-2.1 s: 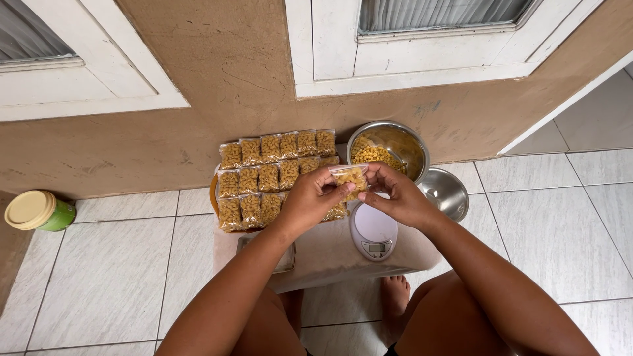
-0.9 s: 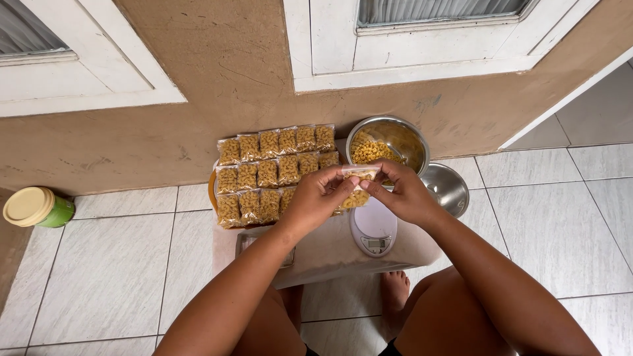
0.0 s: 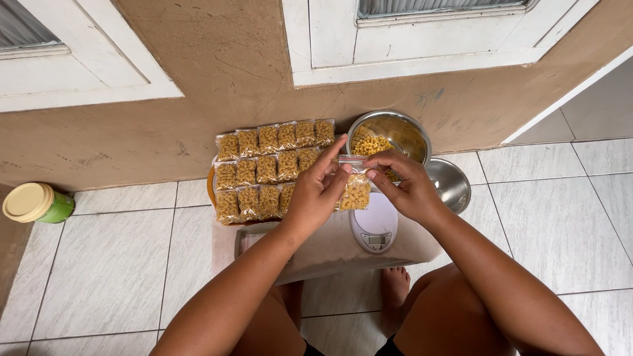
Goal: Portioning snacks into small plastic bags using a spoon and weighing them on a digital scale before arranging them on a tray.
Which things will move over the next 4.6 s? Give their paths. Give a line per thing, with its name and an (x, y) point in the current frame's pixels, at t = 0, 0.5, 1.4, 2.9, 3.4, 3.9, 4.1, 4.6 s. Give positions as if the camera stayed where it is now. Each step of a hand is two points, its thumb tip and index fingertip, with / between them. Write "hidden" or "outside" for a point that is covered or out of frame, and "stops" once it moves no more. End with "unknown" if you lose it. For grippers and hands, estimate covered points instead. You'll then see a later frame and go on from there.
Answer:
filled snack bag: (355, 185) (356, 187) (333, 167) (265, 167) stops
left hand: (344, 168)/(345, 140) (346, 174)/(353, 166) (329, 164)/(324, 133) (264, 166)/(264, 153) (262, 165)/(259, 154) (265, 173)/(266, 163) (266, 178)/(267, 169) (260, 253)/(264, 236)
right hand: (369, 174)/(365, 160) (372, 169)/(364, 167) (348, 165)/(343, 146) (337, 203)/(331, 165) (339, 205)/(333, 168) (344, 202)/(336, 167) (357, 197)/(349, 166) (377, 204)/(370, 179)

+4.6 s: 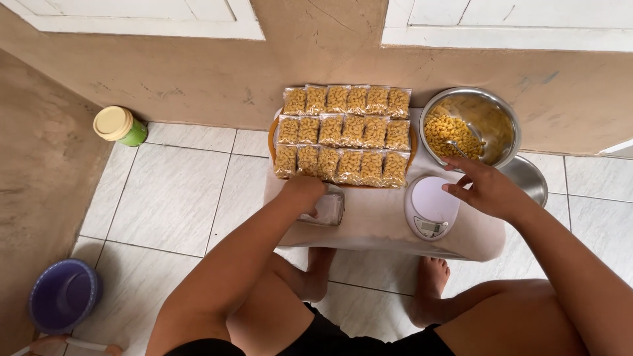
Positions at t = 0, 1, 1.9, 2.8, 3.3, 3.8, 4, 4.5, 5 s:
clear zip bag: hidden (365, 154) (407, 156) (414, 162) (428, 167) (423, 179) (422, 181) stops
left hand: (309, 217)/(315, 200) (356, 160)/(357, 157) (400, 157)/(395, 160) (428, 173)/(419, 123) (433, 189)/(434, 144) (429, 205)/(430, 178) (429, 201)/(426, 188) (425, 201)/(425, 174) (429, 206)/(440, 169)
right hand: (449, 192)/(445, 162) (420, 185)/(416, 158) (413, 187)/(412, 170) (433, 169)/(441, 141) (437, 171)/(445, 150) (443, 190)/(436, 184) (441, 198)/(440, 196) (446, 199)/(422, 181) (446, 201)/(426, 196)

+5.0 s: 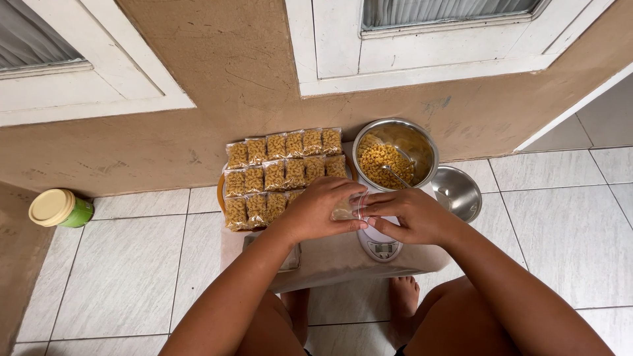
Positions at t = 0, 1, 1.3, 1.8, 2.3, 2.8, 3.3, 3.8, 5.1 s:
clear zip bag: (351, 208) (356, 202) (359, 197) (368, 193) (347, 160) (345, 163) (341, 163) (341, 165) (336, 167)
metal spoon: (397, 177) (397, 177) (397, 177) (397, 177) (393, 174) (393, 170) (396, 165) (398, 165) (394, 148)
left hand: (361, 225)/(364, 191) (367, 220)/(364, 188) (367, 214)/(364, 180) (371, 209)/(373, 177) (360, 174)/(351, 146) (358, 174)/(349, 148) (352, 175)/(345, 149) (353, 176)/(345, 150) (347, 176)/(344, 159)
right hand: (376, 218)/(360, 217) (378, 194)/(365, 219) (378, 190)/(365, 211) (384, 190)/(370, 203) (399, 184)/(407, 169) (410, 181)/(405, 174) (415, 167)/(413, 164) (422, 164)/(418, 162) (433, 151)/(427, 149)

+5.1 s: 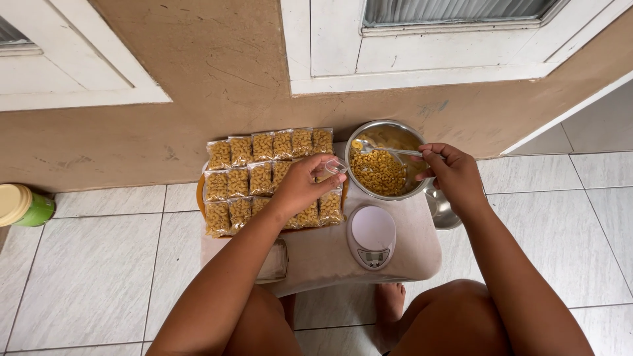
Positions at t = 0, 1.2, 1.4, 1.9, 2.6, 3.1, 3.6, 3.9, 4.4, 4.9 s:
metal spoon: (388, 149) (386, 167) (389, 166) (391, 153) (379, 144) (388, 166) (388, 166) (389, 161) (380, 144) (389, 144)
right hand: (429, 153)/(422, 150) (408, 168)/(403, 166) (414, 166)/(408, 164) (423, 155)/(416, 153) (425, 156)/(416, 149) (411, 166)/(405, 164) (414, 167)/(406, 165) (419, 162)/(412, 160) (425, 153)/(415, 147) (425, 153)/(418, 148)

